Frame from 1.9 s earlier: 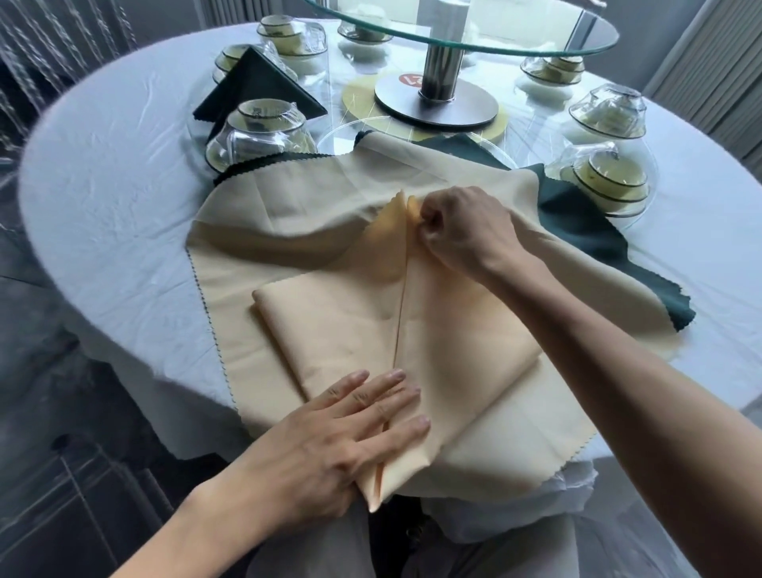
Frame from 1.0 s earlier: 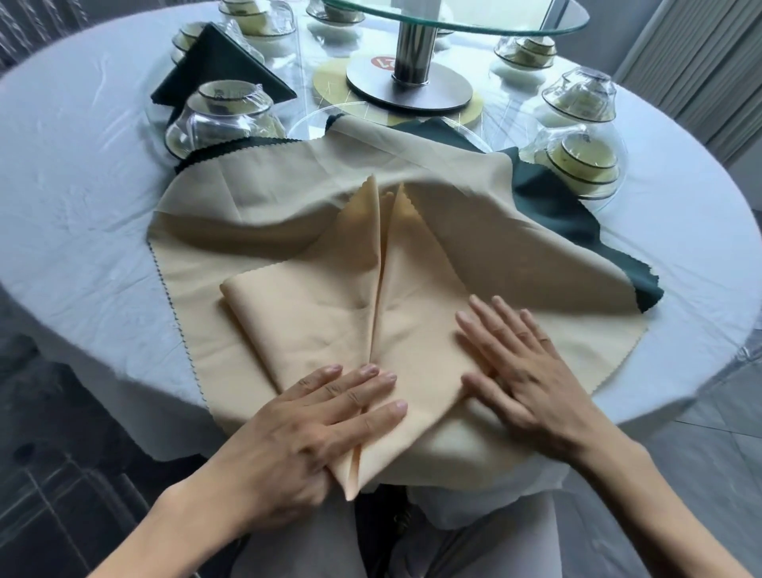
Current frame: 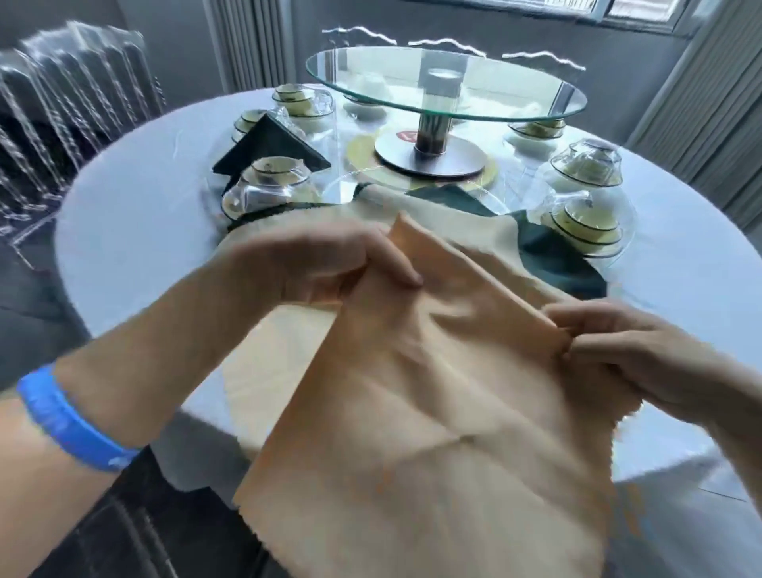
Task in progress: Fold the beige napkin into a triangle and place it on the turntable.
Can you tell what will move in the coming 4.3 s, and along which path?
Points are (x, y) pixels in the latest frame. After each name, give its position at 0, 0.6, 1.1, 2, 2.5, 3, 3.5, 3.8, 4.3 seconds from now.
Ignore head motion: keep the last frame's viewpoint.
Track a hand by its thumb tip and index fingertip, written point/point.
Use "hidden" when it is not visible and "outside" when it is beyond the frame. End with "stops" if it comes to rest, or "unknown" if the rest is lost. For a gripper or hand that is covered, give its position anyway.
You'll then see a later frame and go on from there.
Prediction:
beige napkin: (441, 411) (423, 430) (414, 432) (423, 431) (424, 431) (431, 388) (446, 366) (440, 415) (434, 425)
left hand: (410, 307)/(430, 300) (421, 333)/(431, 336) (422, 317)/(429, 323) (326, 419)/(346, 377) (396, 365)/(398, 359) (386, 313)/(393, 310) (377, 322)/(389, 316) (359, 365)/(366, 364) (324, 363)/(332, 370)
right hand: (570, 389)/(558, 391) (476, 364)/(476, 372) (443, 332)/(440, 333) (529, 419)/(523, 370) (461, 347)/(470, 354) (494, 330)/(497, 337) (521, 326)/(515, 319) (546, 409)/(529, 391) (541, 437)/(506, 421)

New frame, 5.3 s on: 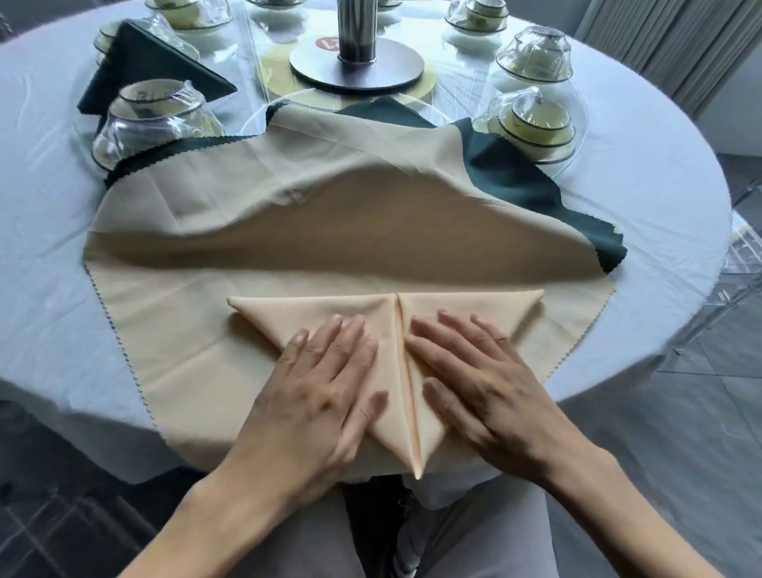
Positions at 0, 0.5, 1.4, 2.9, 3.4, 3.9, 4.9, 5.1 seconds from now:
beige napkin: (399, 358) (390, 336) (399, 337) (408, 362) (403, 350) (398, 347) (399, 350) (404, 345)
left hand: (377, 388)/(365, 343) (430, 409)/(400, 345) (366, 358)/(363, 295) (383, 326)/(399, 294) (299, 372)/(348, 356) (288, 383)/(307, 360) (348, 364)/(349, 315) (339, 369)/(336, 322)
right hand: (428, 376)/(410, 338) (430, 345)/(421, 295) (394, 408)/(395, 361) (440, 323)/(425, 285) (500, 399)/(493, 381) (509, 387)/(487, 369) (388, 337)/(393, 277) (476, 348)/(480, 291)

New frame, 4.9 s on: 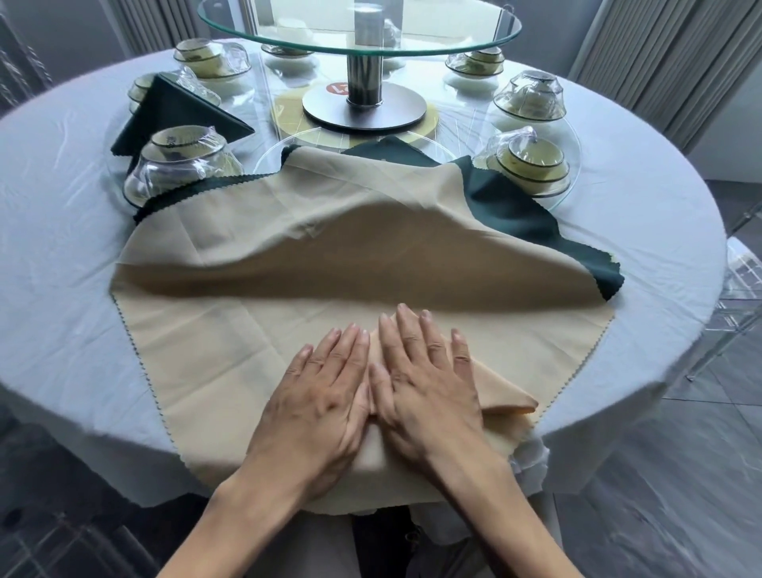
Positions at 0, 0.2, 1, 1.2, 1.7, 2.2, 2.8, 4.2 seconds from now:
beige napkin: (405, 375) (408, 370) (406, 396) (425, 388) (479, 384) (464, 370) (435, 353) (452, 248)
beige napkin: (357, 292) (357, 292) (357, 292) (357, 292) (357, 292) (357, 292) (357, 292) (340, 267)
stack of dark green napkins: (512, 210) (512, 210) (512, 210) (512, 210) (512, 210) (512, 210) (512, 210) (527, 222)
left hand: (357, 389)/(357, 341) (348, 393)/(344, 348) (385, 373)/(398, 370) (450, 391)/(459, 380) (398, 398)/(414, 276) (370, 382)/(375, 340) (405, 364)/(405, 359) (340, 135)/(340, 145)
right hand: (395, 363)/(399, 305) (479, 374)/(482, 318) (468, 386)/(478, 363) (438, 377)/(436, 353) (480, 344)/(498, 373) (399, 367)/(403, 335) (471, 376)/(460, 328) (479, 297)/(472, 293)

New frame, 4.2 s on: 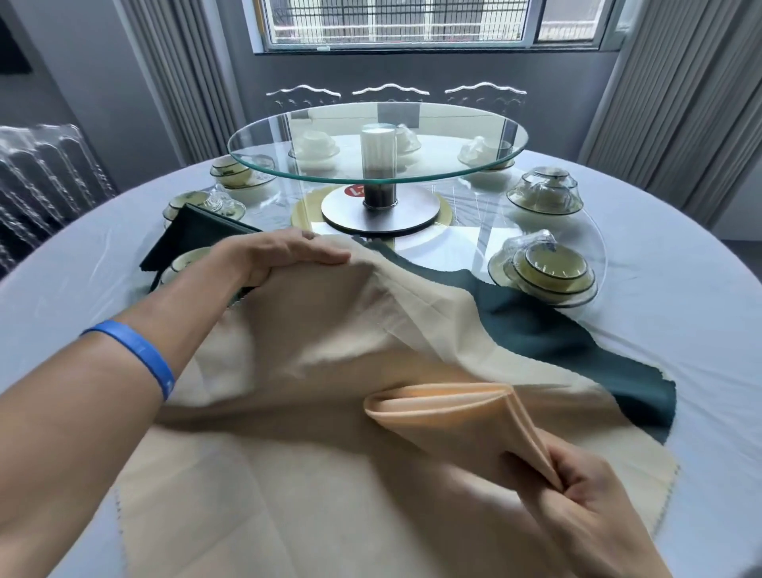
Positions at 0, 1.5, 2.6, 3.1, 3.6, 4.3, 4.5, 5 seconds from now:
beige napkin: (464, 427) (293, 336) (177, 264) stops
beige napkin: (345, 405) outside outside outside outside outside outside outside
stack of dark green napkins: (554, 340) (437, 449) (437, 449) (437, 449) (437, 449) (437, 449) (437, 449) (424, 454)
glass turntable: (377, 217) (377, 217) (377, 217) (372, 224) (370, 226) (370, 229) stops
left hand: (346, 264)/(348, 270) (306, 385)/(296, 389) (242, 384)/(237, 354) (311, 430)/(315, 424) (368, 391)/(381, 372) (283, 390)/(297, 353) (286, 396)/(290, 355) outside/(244, 462)
right hand: (503, 462)/(494, 459) (312, 369)/(331, 369) (412, 347)/(436, 379) (501, 370)/(513, 353) (424, 393)/(438, 398) (479, 423)/(495, 403) (471, 438)/(500, 410) outside/(455, 428)

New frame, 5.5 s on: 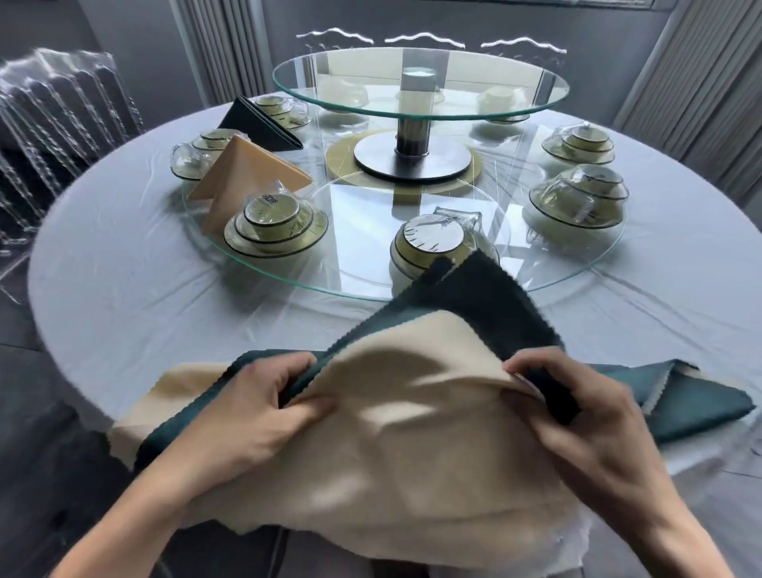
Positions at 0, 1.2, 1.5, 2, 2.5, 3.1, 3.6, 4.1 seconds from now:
beige napkin: (411, 435) (402, 344) (403, 348) (405, 332) (435, 426) (408, 440) (415, 435) (423, 436)
stack of dark green napkins: (482, 304) (357, 247) stops
left hand: (343, 398)/(309, 402) (303, 476)/(327, 432) (257, 482)/(311, 448) (275, 341)/(296, 353) (343, 349)/(314, 392) (382, 333)/(365, 345) (401, 325)/(384, 328) (381, 324)/(375, 329)
right hand: (508, 399)/(506, 380) (439, 456)/(426, 399) (447, 460)/(437, 403) (488, 490)/(456, 416) (577, 423)/(579, 466) (515, 397)/(532, 402) (523, 389)/(553, 388) (553, 399)/(556, 386)

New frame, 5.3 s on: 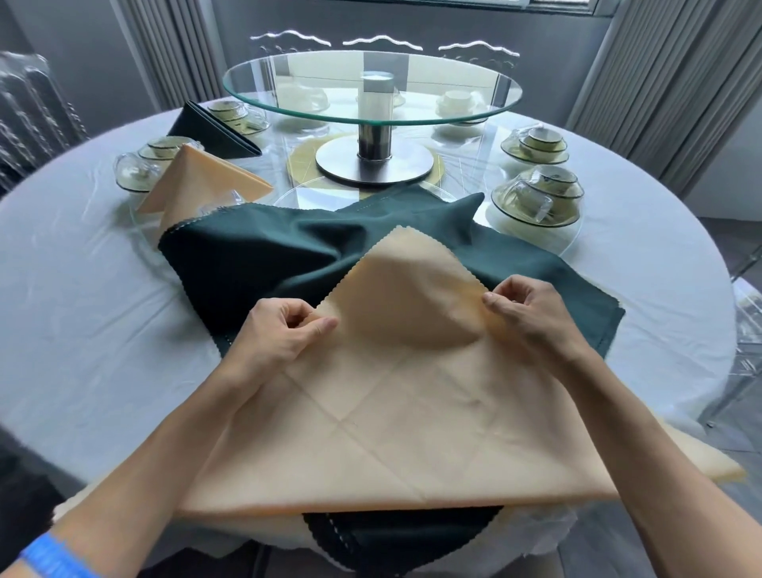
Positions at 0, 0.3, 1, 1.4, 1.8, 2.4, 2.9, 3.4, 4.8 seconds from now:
beige napkin: (405, 393) (406, 388) (397, 365) (385, 365) (390, 355) (405, 367) (403, 375) (395, 374) (410, 393)
left hand: (333, 318)/(324, 336) (326, 308)/(327, 326) (398, 439)/(399, 409) (402, 453)/(399, 408) (408, 456)/(399, 411) (329, 459)/(333, 406) (125, 493)/(144, 432) (81, 399)/(86, 395) (309, 284)/(294, 269)
right hand: (483, 296)/(492, 309) (486, 294)/(494, 298) (482, 281)/(486, 275) (429, 389)/(427, 356) (646, 438)/(655, 397) (423, 455)/(436, 407) (417, 452)/(432, 406) (372, 485)/(402, 419) (368, 470)/(367, 429)

